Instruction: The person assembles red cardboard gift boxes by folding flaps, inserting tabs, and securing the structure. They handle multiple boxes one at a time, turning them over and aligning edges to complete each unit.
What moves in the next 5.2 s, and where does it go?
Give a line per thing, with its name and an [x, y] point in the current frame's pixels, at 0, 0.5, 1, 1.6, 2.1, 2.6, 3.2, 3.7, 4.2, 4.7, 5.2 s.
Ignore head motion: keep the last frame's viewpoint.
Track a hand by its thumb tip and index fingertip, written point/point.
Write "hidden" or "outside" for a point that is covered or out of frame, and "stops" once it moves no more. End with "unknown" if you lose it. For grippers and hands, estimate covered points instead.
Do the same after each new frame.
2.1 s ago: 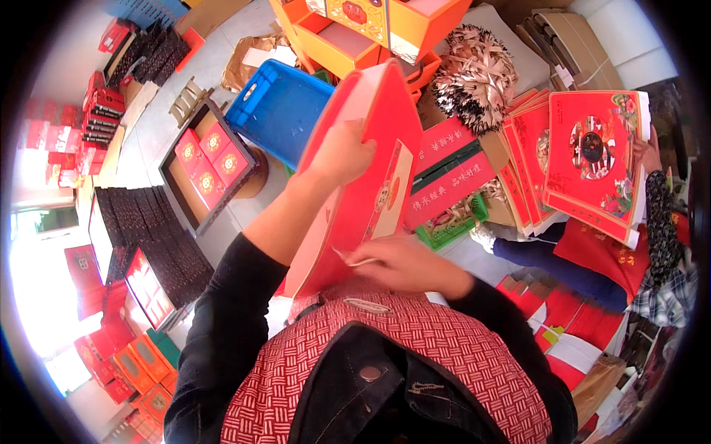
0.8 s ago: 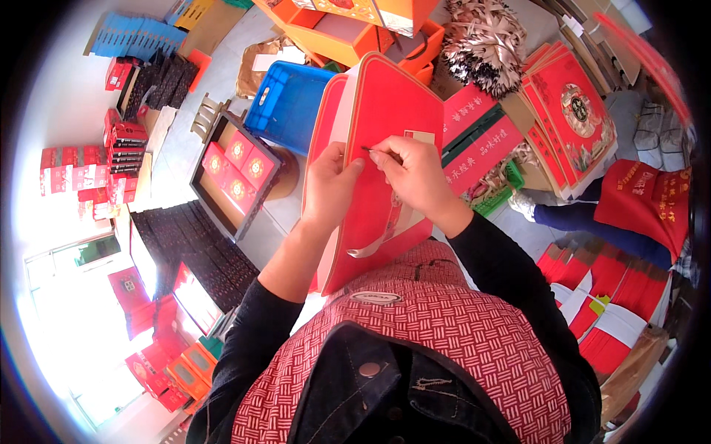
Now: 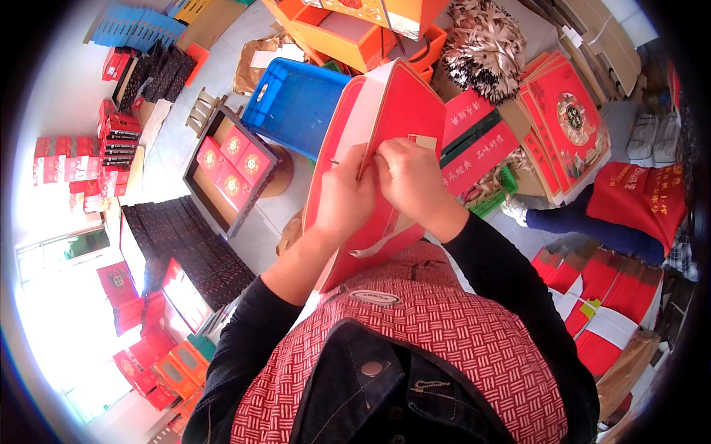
red cardboard gift bag: [375, 161] [366, 156] [368, 163] [389, 169] [377, 172] [269, 167] [258, 277] [263, 285] [240, 262] [229, 302] [260, 407]
champagne ribbon handle: [391, 230] [405, 215] [417, 221] [445, 183] [449, 180] [390, 128] hidden hidden hidden hidden hidden
left hand: [369, 168]/[373, 152] [379, 149]/[385, 154] [413, 165]/[414, 162] [430, 182]/[437, 169] [429, 182]/[425, 167] [304, 231]/[302, 213] [302, 302]/[296, 291] [296, 330]/[295, 319] [240, 254]/[236, 236] [212, 351]/[209, 342] [261, 432]/[249, 423]
right hand: [381, 159]/[385, 159] [395, 153]/[401, 159] [416, 150]/[427, 165] [464, 142]/[452, 167] [461, 149]/[445, 160] [410, 111]/[406, 131] [364, 141]/[357, 133] [343, 166]/[352, 156] [320, 171]/[324, 168] [234, 161]/[226, 143] [316, 188]/[314, 186]

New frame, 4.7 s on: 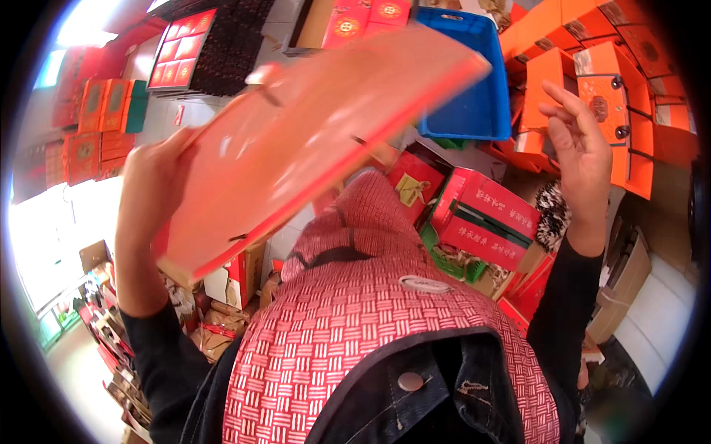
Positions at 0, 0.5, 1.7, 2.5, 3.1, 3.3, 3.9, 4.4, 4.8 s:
red cardboard gift bag: [311, 144] [161, 253] [157, 69] [184, 60] stops
champagne ribbon handle: hidden hidden hidden [381, 243] [408, 243] [399, 240] [488, 258] [520, 271] [507, 306]
left hand: [190, 157]/[196, 142] [134, 274]/[128, 254] [195, 69]/[194, 58] [365, 256]/[378, 244] [395, 257]/[399, 248] [387, 262]/[389, 254] [487, 252]/[482, 260] [525, 260]/[515, 267] [489, 294]/[483, 291]
right hand: [547, 121]/[546, 93] [468, 159]/[463, 152] [287, 243]/[295, 240] [525, 252]/[524, 252] [587, 221]/[586, 219] [577, 223]/[575, 224] [497, 267]/[496, 267] [511, 295]/[505, 293] [539, 320]/[532, 313]

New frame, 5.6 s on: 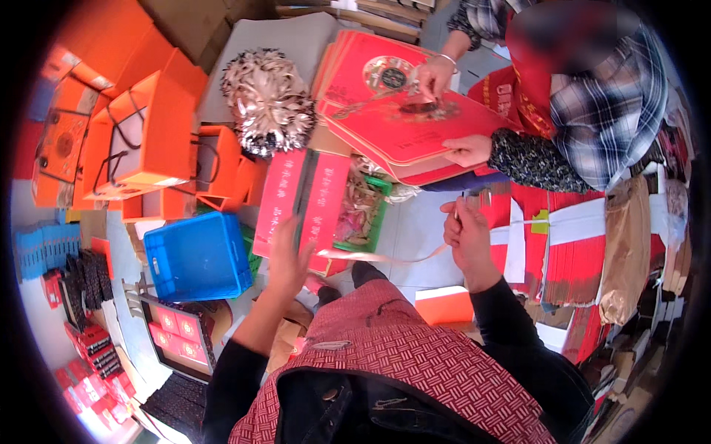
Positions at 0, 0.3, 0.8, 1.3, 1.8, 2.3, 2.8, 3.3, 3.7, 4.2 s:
red cardboard gift bag: [422, 131] [434, 124] [341, 219] [297, 268] [307, 271] [304, 263] [304, 263] [302, 262] [303, 259] [305, 257]
champagne ribbon handle: [389, 258] [451, 236] [395, 205] [345, 321] [298, 304] [314, 279] [295, 272] [288, 262] stops
left hand: [315, 243]/[303, 224] [420, 151]/[419, 141] [281, 222]/[284, 216] [250, 289]/[245, 278] [260, 314]/[256, 297] [280, 319]/[282, 306] [284, 318]/[287, 307] [287, 319]/[288, 307] [290, 316]/[292, 307] [291, 316]/[294, 308]
right hand: [462, 198]/[446, 210] [470, 205]/[455, 214] [408, 225]/[414, 212] [292, 297]/[297, 283] [221, 262]/[219, 256] [307, 313]/[301, 307] [298, 326]/[292, 320] [288, 311]/[290, 308] [294, 315]/[292, 311] [290, 319]/[290, 315]

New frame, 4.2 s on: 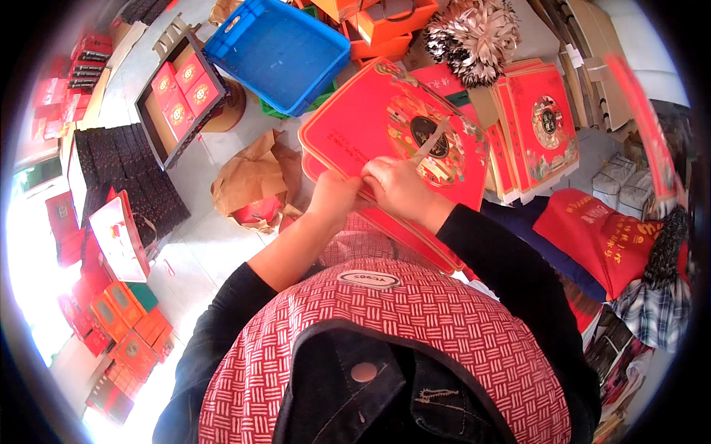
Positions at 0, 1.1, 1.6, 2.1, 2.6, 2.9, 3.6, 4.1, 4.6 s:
red cardboard gift bag: [398, 150] [389, 155] [393, 153] [399, 110] [389, 109] [394, 117] [387, 126] [383, 126] [381, 126]
champagne ribbon handle: [431, 142] [403, 141] [402, 112] [393, 47] [547, 112] [500, 104] [400, 97] [393, 96] [396, 105]
left hand: [362, 179]/[369, 175] [377, 159]/[391, 152] [388, 110]/[393, 109] [436, 178]/[410, 176] [390, 106]/[394, 131] [396, 132]/[401, 142] [400, 168]/[410, 160] [405, 173]/[412, 166] [405, 181]/[411, 171]
right hand: [367, 181]/[370, 177] [410, 155]/[411, 143] [407, 126]/[412, 125] [407, 44]/[419, 69] [651, 203]/[629, 224] [616, 165]/[610, 165] [413, 161]/[412, 156] [406, 176]/[411, 172] [405, 182]/[406, 175]

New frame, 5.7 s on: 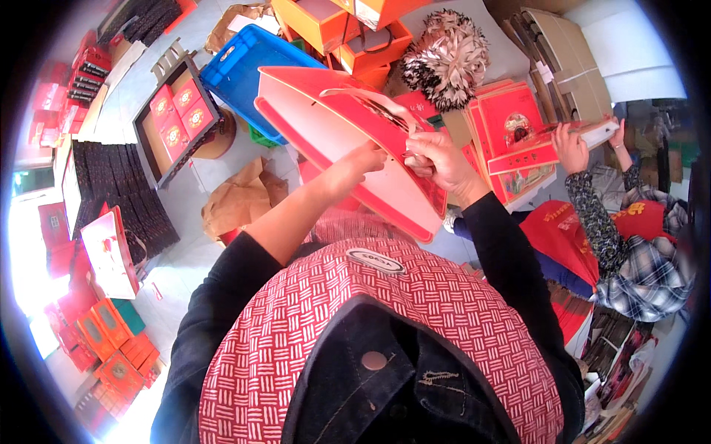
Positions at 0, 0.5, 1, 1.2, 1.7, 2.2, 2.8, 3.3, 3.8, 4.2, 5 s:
red cardboard gift bag: [355, 144] [343, 133] [312, 122] [296, 124] [377, 136] [387, 157] [368, 147] [361, 154] stops
champagne ribbon handle: [378, 100] [444, 92] hidden hidden hidden hidden hidden hidden hidden hidden hidden
champagne ribbon handle: hidden hidden hidden [454, 72] [470, 81] [510, 39] [395, 149] [414, 191] [400, 185] [400, 190] [393, 196]
left hand: [384, 151]/[393, 146] [345, 226]/[351, 202] [259, 160]/[262, 148] [262, 134]/[259, 117] [333, 124]/[335, 112] [343, 163]/[344, 160] [331, 144]/[335, 154] [326, 199]/[327, 192] [328, 207]/[330, 200] [332, 207]/[328, 209] [336, 203]/[342, 201]
right hand: [411, 141]/[418, 157] [461, 81]/[469, 107] [473, 78]/[471, 81] [447, 74]/[451, 79] [477, 82]/[477, 84] [534, 31]/[538, 34] [426, 131]/[417, 124] [350, 200]/[348, 194] [340, 199]/[343, 197] stops

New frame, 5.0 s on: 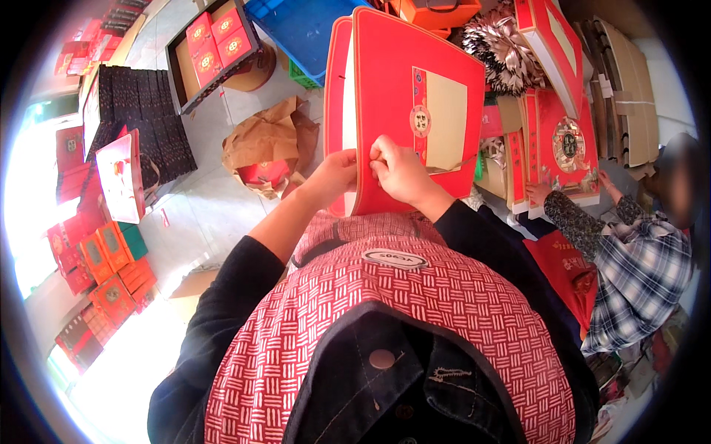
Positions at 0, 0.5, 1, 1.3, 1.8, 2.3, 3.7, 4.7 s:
red cardboard gift bag: [405, 111] [401, 111] [404, 109] [399, 114] [401, 111] [413, 107] [414, 112] [425, 109]
champagne ribbon handle: [435, 171] [400, 192] [376, 185] [478, 158] [473, 110] [405, 149] [420, 165] [435, 171]
left hand: [368, 162]/[375, 161] [357, 166]/[362, 170] [381, 83]/[373, 73] [364, 86]/[362, 79] [366, 86]/[365, 77] [369, 88]/[369, 77] [375, 97]/[381, 86] [398, 99]/[409, 100]
right hand: [374, 158]/[379, 156] [375, 175]/[383, 179] [381, 195]/[391, 195] [570, 159]/[571, 160] [585, 56]/[583, 58] [390, 74]/[384, 74] [393, 84]/[395, 88] [387, 88]/[422, 108]

